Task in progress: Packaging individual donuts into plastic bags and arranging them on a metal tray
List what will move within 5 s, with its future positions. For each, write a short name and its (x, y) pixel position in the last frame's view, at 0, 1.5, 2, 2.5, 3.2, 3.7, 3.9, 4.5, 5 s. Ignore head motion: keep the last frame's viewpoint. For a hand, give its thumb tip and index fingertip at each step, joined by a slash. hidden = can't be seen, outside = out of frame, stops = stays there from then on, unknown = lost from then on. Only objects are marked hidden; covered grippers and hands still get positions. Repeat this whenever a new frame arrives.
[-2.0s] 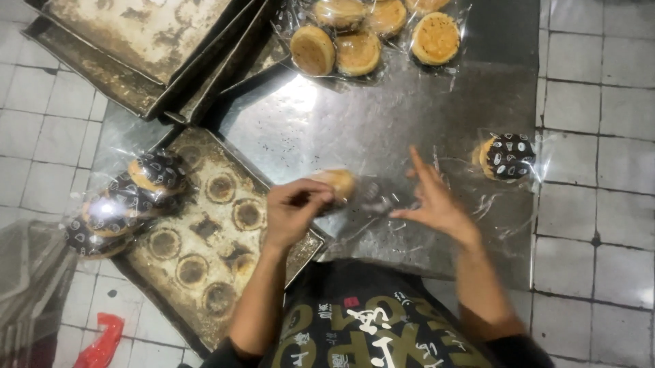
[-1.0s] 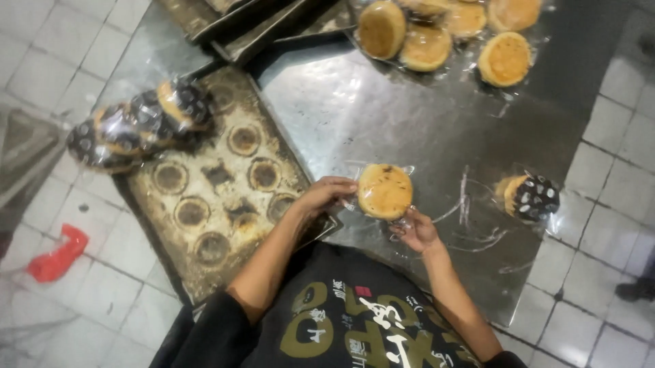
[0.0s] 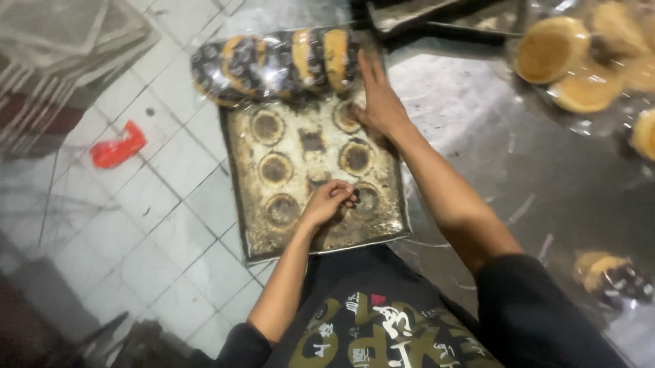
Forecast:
bun in printed plastic bag: (612, 279) (463, 203) (462, 218) (487, 220) (456, 241) (454, 247) (464, 251) (478, 251) (548, 236)
left hand: (352, 189)/(353, 189) (511, 189)/(493, 187) (500, 185)/(508, 188) (450, 173)/(450, 169) (516, 222)/(516, 218) (506, 266)/(508, 255) (515, 263)/(512, 252) (507, 236)/(503, 231) (556, 196)/(543, 194)
right hand: (356, 113)/(363, 60) (533, 236)/(571, 209) (508, 226)/(515, 219) (545, 244)/(546, 221) (518, 234)/(506, 233) (493, 271)/(500, 268) (512, 251)/(514, 252) (585, 305)/(570, 301) (559, 282)/(597, 237)

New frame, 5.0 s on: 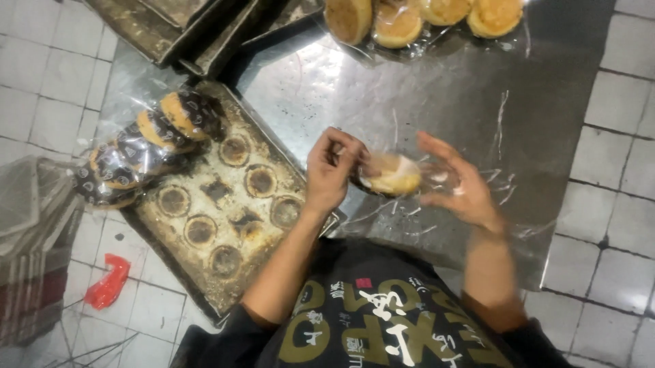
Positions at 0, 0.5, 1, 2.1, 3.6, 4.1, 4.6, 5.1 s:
bun in printed plastic bag: (190, 114) (190, 114) (190, 114) (171, 117) (140, 121) stops
bun in printed plastic bag: (389, 175) (381, 182) (345, 185) (170, 101) (155, 100) stops
metal baking tray with ring marks: (223, 198) (223, 198) (223, 198) (223, 195) (192, 197) stops
bun in printed plastic bag: (348, 16) (348, 16) (348, 16) (348, 16) (352, 145) (384, 173) (393, 215) (368, 214)
left hand: (359, 143)/(354, 146) (352, 180)/(349, 181) (302, 187)/(298, 176) (155, 250)/(171, 259) (382, 157)/(342, 142) (362, 184)/(357, 159) (384, 187)/(383, 187) (374, 234)/(370, 221)
right hand: (426, 205)/(433, 150) (408, 194)/(411, 199) (365, 208)/(349, 187) (202, 121)/(170, 83) (382, 154)/(372, 153) (406, 178)/(404, 174) (417, 195)/(406, 194) (364, 235)/(369, 226)

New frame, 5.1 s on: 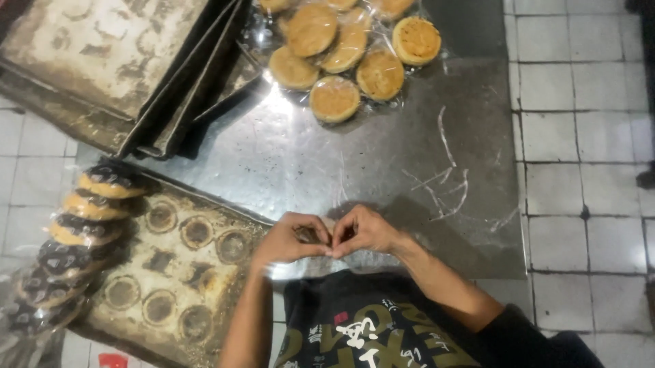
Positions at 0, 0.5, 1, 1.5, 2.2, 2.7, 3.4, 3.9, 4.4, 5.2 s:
bun in printed plastic bag: (325, 237) (302, 220) (353, 201) (369, 203) (325, 216) (324, 211) (319, 216) (312, 221) (312, 221) hidden
bun in printed plastic bag: (380, 75) (380, 75) (380, 75) (380, 75) (376, 75) (394, 128) (331, 211) (336, 248) (297, 183) (361, 248)
left hand: (336, 255)/(331, 244) (245, 209)/(245, 211) (297, 178)/(297, 181) (346, 214)/(347, 211) (308, 210)/(294, 201) (326, 192)/(315, 176) (299, 177)/(306, 177) (346, 247)/(339, 240) (289, 202)/(288, 200) (304, 176)/(307, 180)
right hand: (329, 258)/(332, 249) (484, 237)/(478, 210) (380, 174)/(375, 184) (390, 203)/(389, 202) (352, 111)/(361, 71) (406, 148)/(429, 125) (359, 203)/(347, 167) (349, 251)/(351, 246) (460, 191)/(483, 141) (419, 202)/(411, 208)

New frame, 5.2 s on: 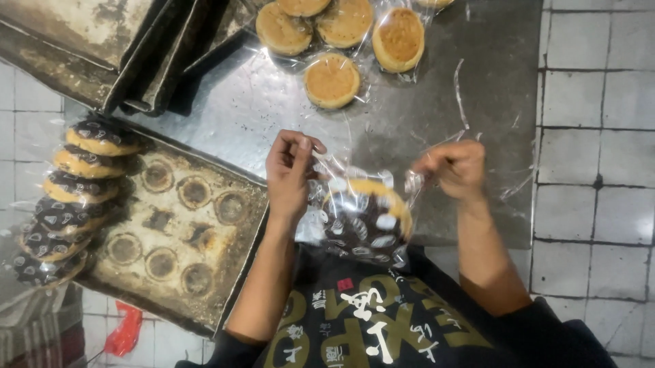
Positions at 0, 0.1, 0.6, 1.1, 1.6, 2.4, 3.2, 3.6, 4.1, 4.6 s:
bun in printed plastic bag: hidden hidden hidden hidden hidden (316, 184) (296, 184) (202, 234) (71, 301) (92, 296)
bun in printed plastic bag: (365, 217) (364, 205) (343, 195) (359, 181) (358, 155) (233, 199) (324, 182) (225, 206) (112, 266) (109, 266)
bun in printed plastic bag: (332, 82) (332, 82) (332, 82) (332, 82) (332, 82) (332, 82) (332, 82) (349, 99) (353, 111) (320, 171)
left hand: (306, 138)/(309, 143) (304, 137)/(307, 141) (289, 143)/(294, 145) (301, 144)/(302, 145) (319, 163)/(316, 159) (217, 199)/(221, 198) (321, 186)/(281, 174) (200, 221)/(179, 231) (92, 270)/(34, 308) (296, 187)/(282, 148)
right hand: (431, 169)/(422, 175) (425, 147)/(416, 161) (404, 171)/(399, 179) (428, 143)/(420, 154) (388, 162)/(380, 151) (327, 212)/(314, 163) (336, 144)/(325, 110) (352, 134)/(346, 105) (359, 130)/(365, 117) (327, 161)/(319, 137)

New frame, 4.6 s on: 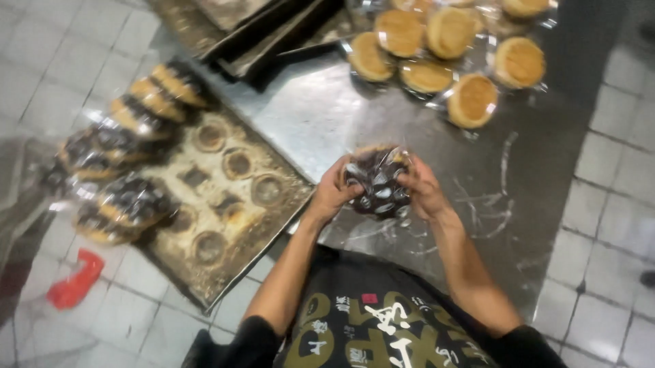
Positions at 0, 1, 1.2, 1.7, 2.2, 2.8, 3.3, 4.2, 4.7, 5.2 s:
bun in printed plastic bag: (378, 182) (404, 226) (403, 223) (376, 183) (392, 178) (410, 184) (334, 188) (165, 167) (171, 178) (171, 178)
bun in printed plastic bag: (473, 100) (473, 100) (473, 100) (473, 100) (473, 100) (473, 100) (473, 101) (448, 166) (361, 171) (399, 198)
left hand: (361, 187)/(353, 149) (407, 213)/(397, 204) (409, 242)/(402, 227) (344, 164)/(334, 168) (361, 153)/(359, 159) (379, 196)/(374, 192) (309, 191)/(317, 188) (187, 169)/(163, 157) (357, 183)/(338, 150) (388, 174)/(395, 164)
right hand: (396, 174)/(391, 152) (409, 210)/(403, 210) (400, 246)/(402, 236) (525, 229)/(520, 210) (435, 179)/(426, 182) (427, 198)/(431, 195) (451, 106)/(472, 94) (445, 179)/(465, 168) (404, 179)/(412, 152) (410, 207)/(409, 173)

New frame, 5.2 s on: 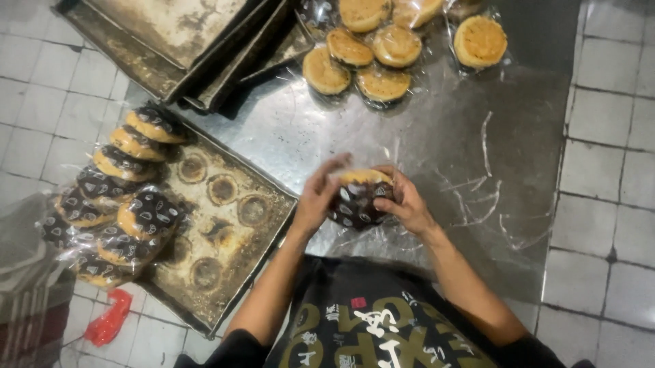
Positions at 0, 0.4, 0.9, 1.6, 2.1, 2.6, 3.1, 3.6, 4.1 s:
bun in printed plastic bag: (360, 198) (362, 205) (370, 230) (349, 205) (353, 209) (333, 197) (345, 192) (354, 213) (373, 198)
left hand: (339, 178)/(350, 165) (325, 171)/(333, 166) (367, 236)/(364, 224) (323, 179)/(324, 177) (340, 176)/(336, 173) (314, 173)/(310, 174) (320, 155)/(321, 162) (322, 160)/(322, 163) (349, 205)/(345, 200)
right hand: (370, 205)/(369, 171) (379, 205)/(364, 182) (364, 235)/(364, 226) (487, 232)/(486, 226) (424, 235)/(379, 189) (445, 219)/(461, 192) (415, 172)/(405, 175) (402, 186)/(393, 189) (395, 206)/(403, 207)

